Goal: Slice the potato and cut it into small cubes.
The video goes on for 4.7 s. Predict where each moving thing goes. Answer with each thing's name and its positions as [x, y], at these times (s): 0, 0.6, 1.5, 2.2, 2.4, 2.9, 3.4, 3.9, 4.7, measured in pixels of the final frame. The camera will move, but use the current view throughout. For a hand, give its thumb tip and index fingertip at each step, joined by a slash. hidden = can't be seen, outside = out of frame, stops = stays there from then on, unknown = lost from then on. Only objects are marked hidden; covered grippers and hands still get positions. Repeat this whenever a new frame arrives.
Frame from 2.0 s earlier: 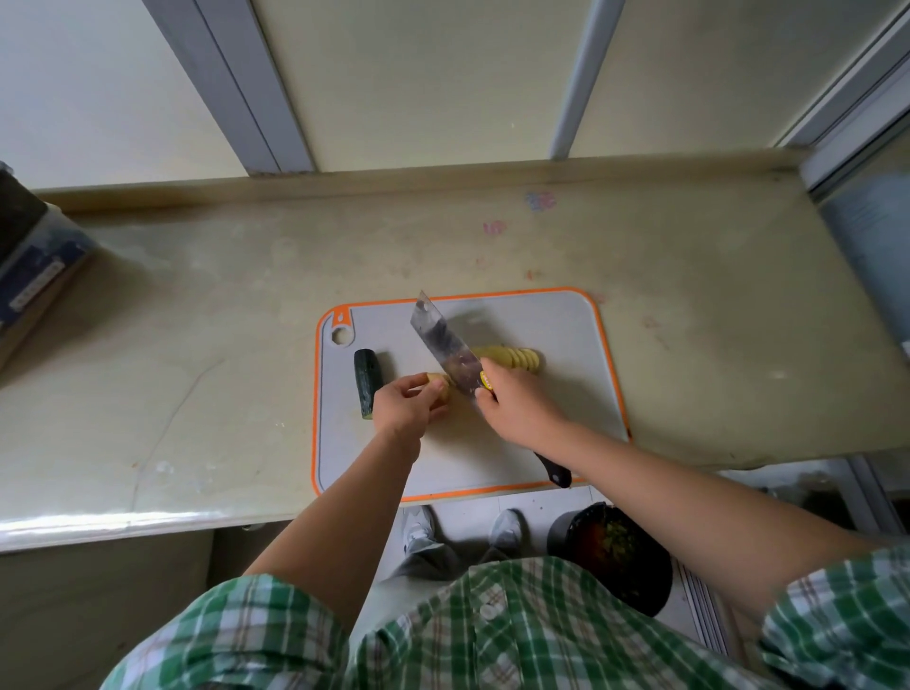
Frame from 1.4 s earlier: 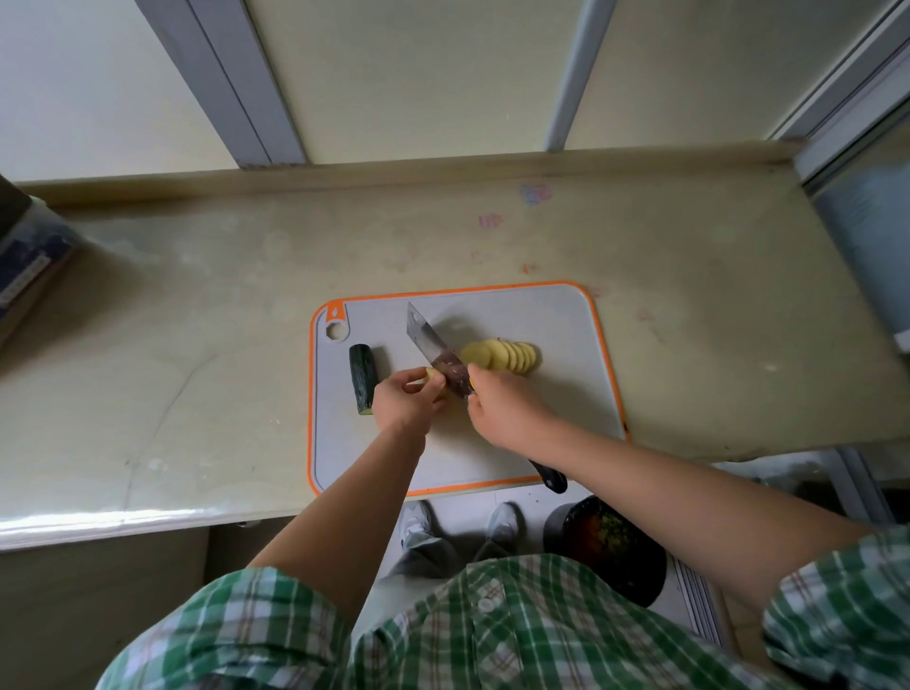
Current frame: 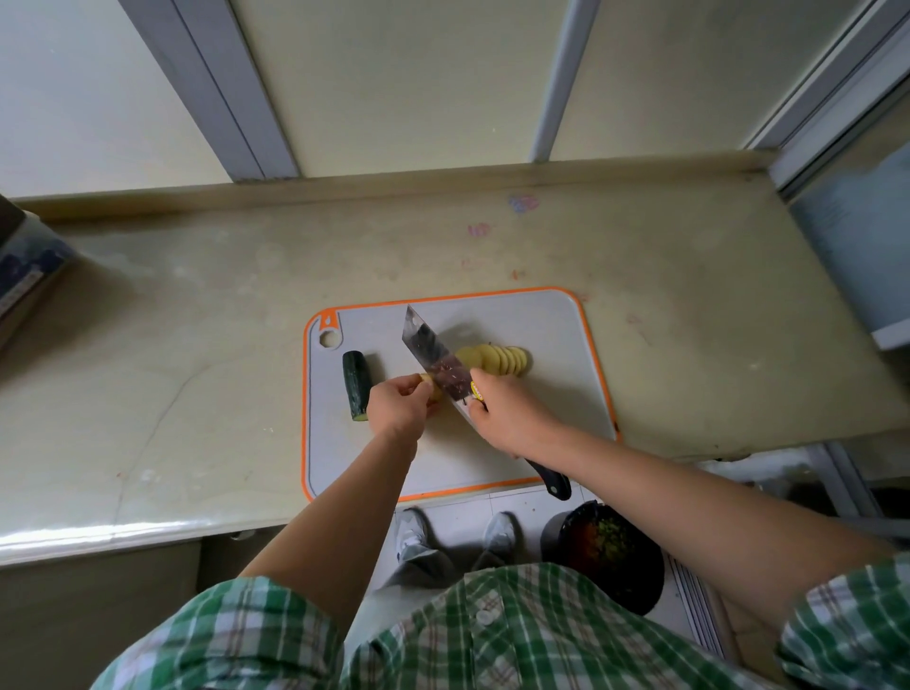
cleaver with black handle: [454, 377] [445, 376] [458, 358] [505, 350] [509, 347] [482, 351] [477, 355] [527, 341] [573, 351]
potato end piece: [431, 386] [427, 385] [426, 377] [443, 371] [431, 375] [412, 374] [421, 364] [430, 355] [392, 363]
left hand: [426, 384]/[426, 382] [425, 382]/[437, 389] [427, 373]/[422, 371] [450, 372]/[441, 365] [436, 368]/[421, 367] [355, 389]/[351, 354] [450, 328]/[474, 325] [428, 347]/[440, 340] [506, 376]/[515, 342]
right hand: [474, 394]/[480, 395] [463, 389]/[465, 389] [465, 372]/[477, 378] [505, 361]/[513, 367] [511, 356]/[512, 363] [487, 363]/[494, 370] [487, 363]/[497, 371] [535, 352]/[544, 355] [583, 367]/[589, 370]

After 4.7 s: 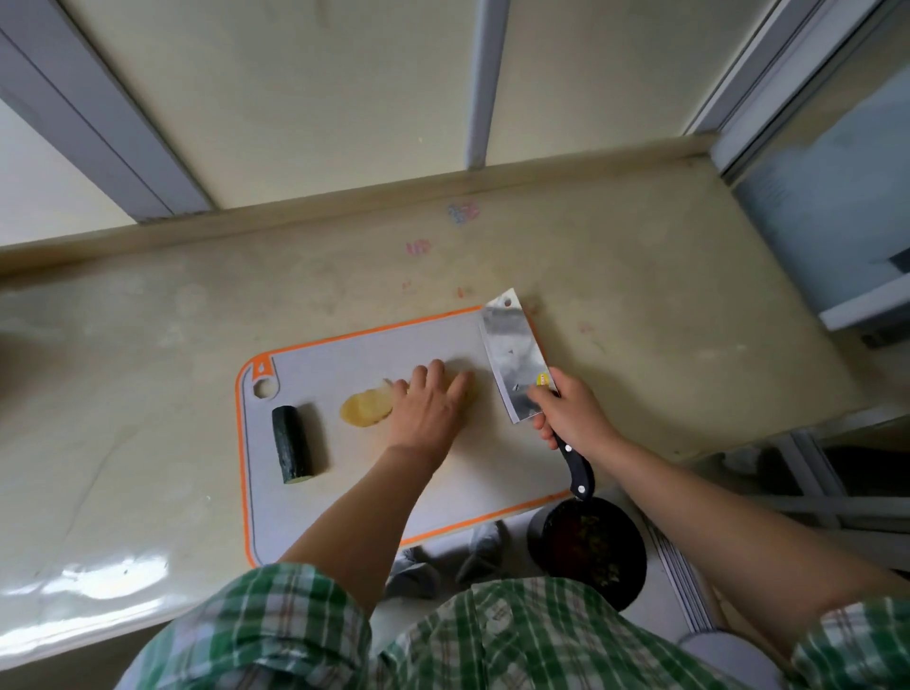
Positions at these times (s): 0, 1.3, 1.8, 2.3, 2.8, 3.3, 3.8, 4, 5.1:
cleaver with black handle: [523, 376] [461, 381] [416, 389] [396, 410] [511, 384] [503, 387] [498, 387] [501, 384] [500, 375]
small stack of potato slices: hidden [379, 387] [325, 376] [336, 405] [465, 400] [465, 394] [468, 399] stops
pile of overlapping potato slices: [418, 401] [418, 401] [389, 399] [366, 419] stops
left hand: [459, 406]/[465, 368] [384, 391]/[374, 372] [320, 368]/[309, 368] [325, 404]/[323, 400] [463, 392]/[449, 386] [470, 414]/[459, 374] [463, 400]/[453, 388] [462, 401]/[452, 382] [465, 390]/[455, 398]
right hand: [535, 391]/[541, 395] [477, 398]/[478, 407] [437, 415]/[442, 415] [425, 427]/[429, 429] [531, 397]/[538, 403] [522, 406]/[532, 408] [514, 396]/[518, 395] [517, 394]/[521, 392] [518, 388]/[523, 387]

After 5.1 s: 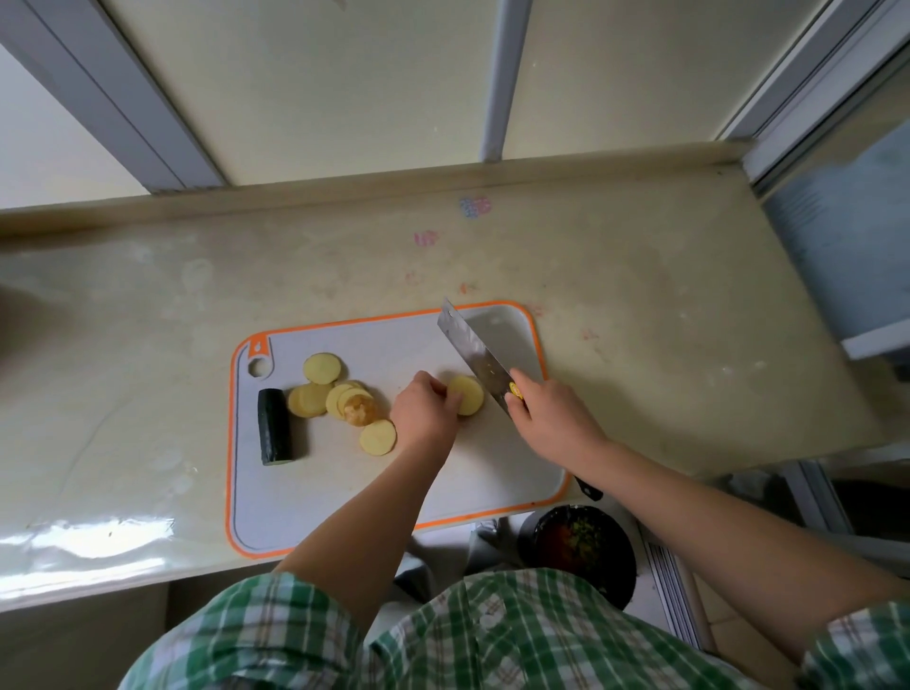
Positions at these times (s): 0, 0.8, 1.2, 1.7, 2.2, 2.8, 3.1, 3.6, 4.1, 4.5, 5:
cleaver with black handle: [492, 376] [482, 383] [484, 373] [478, 383] [478, 378] [474, 382] [473, 375] [468, 387] [470, 381] [467, 389] [463, 378]
right hand: [509, 391]/[514, 390] [499, 399]/[502, 398] [500, 388]/[505, 391] [493, 400]/[496, 400] [492, 391]/[499, 395] [488, 403]/[495, 406] [488, 389]/[493, 391] [483, 405]/[486, 399] [485, 397]/[492, 398] [484, 406]/[487, 400] [476, 391]/[484, 390]

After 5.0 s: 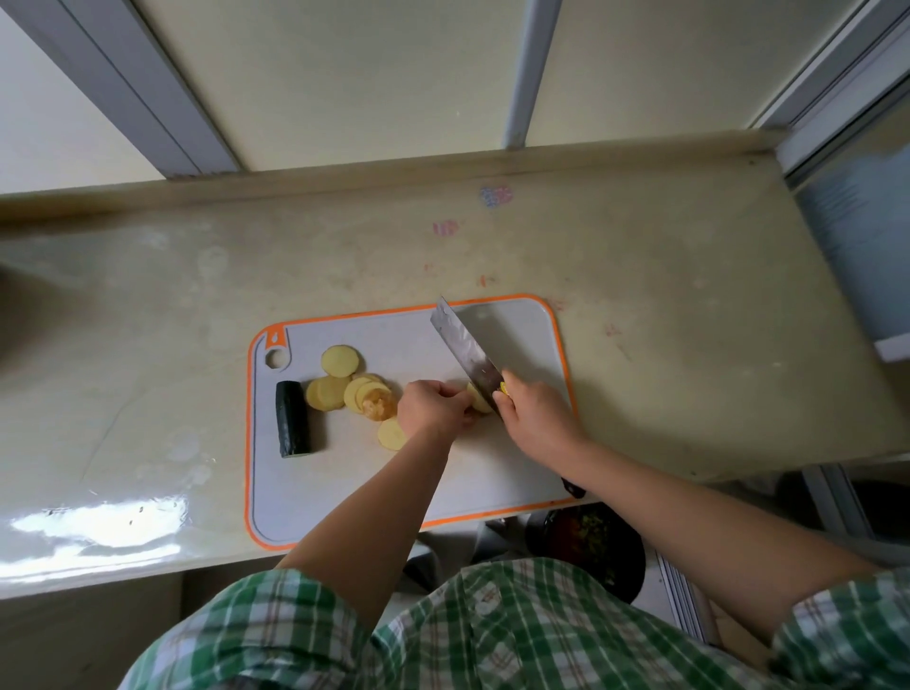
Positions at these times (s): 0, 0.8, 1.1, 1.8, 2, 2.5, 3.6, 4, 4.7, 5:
cleaver with black handle: [483, 374] [479, 387] [483, 370] [560, 354] [554, 351] [548, 349] [519, 366] [505, 375] stops
small stack of potato slices: [478, 398] [477, 401] [478, 402] [500, 392] [495, 388] [494, 386] [478, 385] stops
left hand: [473, 396]/[469, 400] [468, 398]/[470, 400] [471, 398]/[471, 403] [484, 394]/[511, 370] [478, 397]/[488, 372] [502, 384]/[496, 362] [483, 399]/[473, 370] [474, 403]/[464, 374] [485, 400]/[471, 379] [483, 397]/[473, 379]
right hand: [497, 388]/[504, 387] [497, 405]/[498, 389] [497, 385]/[508, 390] [563, 366]/[577, 379] [557, 363]/[573, 378] [552, 361]/[567, 374] [531, 381]/[546, 392] [517, 393]/[524, 397] [516, 388]/[526, 396] [513, 391]/[519, 393]

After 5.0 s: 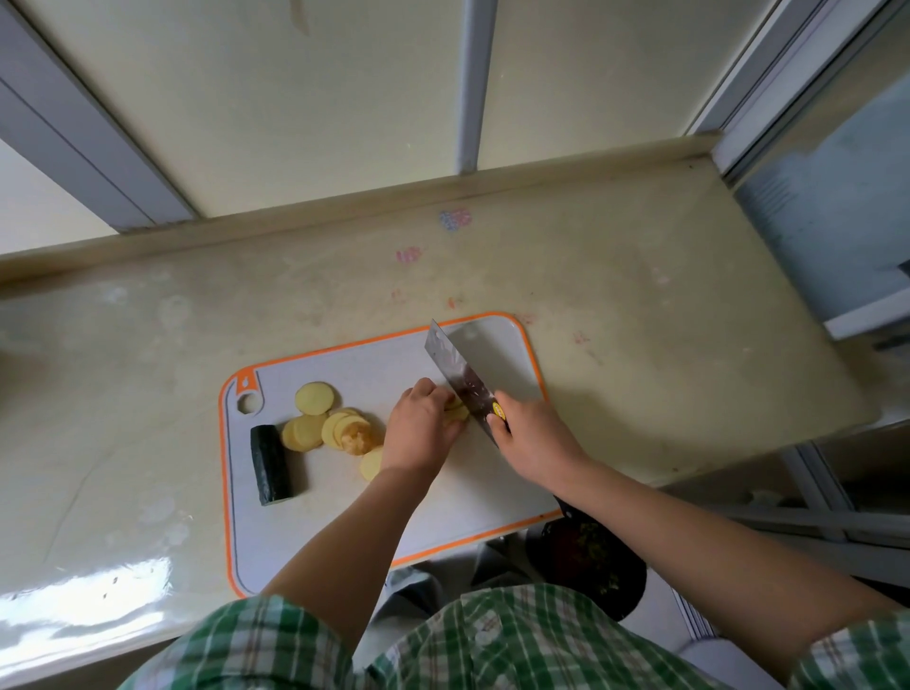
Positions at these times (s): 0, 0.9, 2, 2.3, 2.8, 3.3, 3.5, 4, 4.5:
cleaver with black handle: [475, 393] [470, 397] [463, 397] [458, 384] [460, 401] [459, 395] [461, 400] [452, 380] [450, 390]
left hand: [462, 418]/[451, 401] [459, 419]/[446, 401] [454, 418]/[446, 406] [454, 419]/[443, 403] [444, 423]/[441, 410] [446, 421]/[442, 405] [447, 420]/[444, 402] [450, 419]/[442, 402] [441, 421]/[437, 408]
right hand: [490, 409]/[497, 410] [485, 411]/[490, 413] [476, 415]/[481, 418] [471, 403]/[479, 405] [474, 419]/[480, 418] [474, 414]/[481, 412] [473, 421]/[478, 423] [464, 396]/[472, 395] [467, 408]/[474, 409]

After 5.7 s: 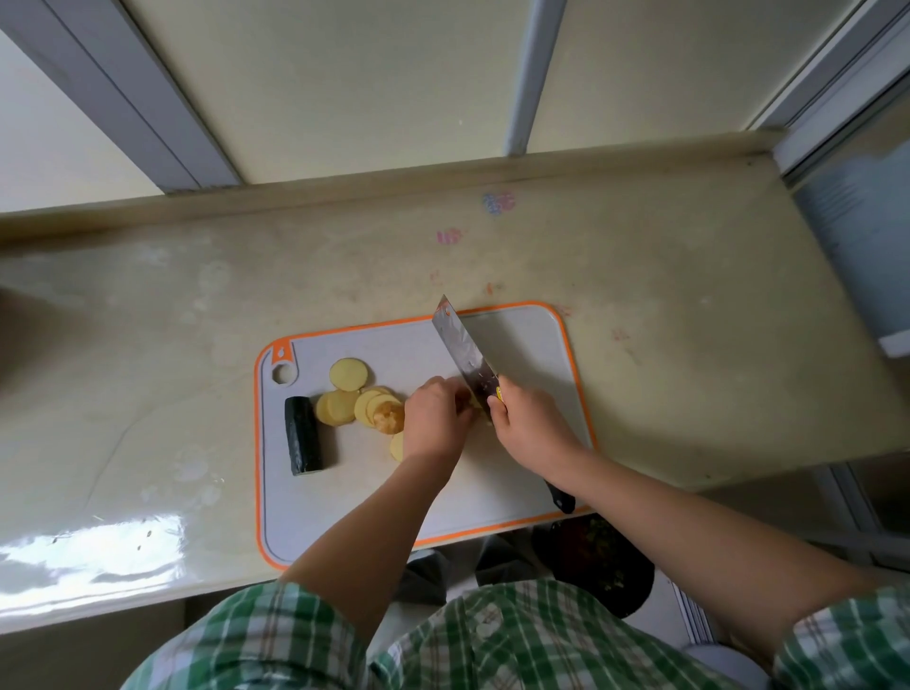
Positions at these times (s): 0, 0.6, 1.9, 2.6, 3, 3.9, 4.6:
cleaver with black handle: [478, 373] [516, 330] [567, 350] [588, 354] [530, 377] [543, 370] [522, 380]
small stack of potato slices: [475, 403] [484, 378] [482, 333] [523, 379] [428, 313] [484, 370] [484, 386]
left hand: [467, 402]/[468, 395] [467, 391]/[464, 385] [488, 339]/[495, 344] [517, 378]/[513, 364] [432, 317]/[438, 331] [480, 375]/[470, 373] [483, 386]/[464, 384]
right hand: [492, 391]/[498, 395] [521, 344]/[532, 356] [566, 357]/[565, 369] [587, 361]/[585, 374] [535, 389]/[543, 399] [551, 386]/[560, 396] [534, 393]/[545, 399]

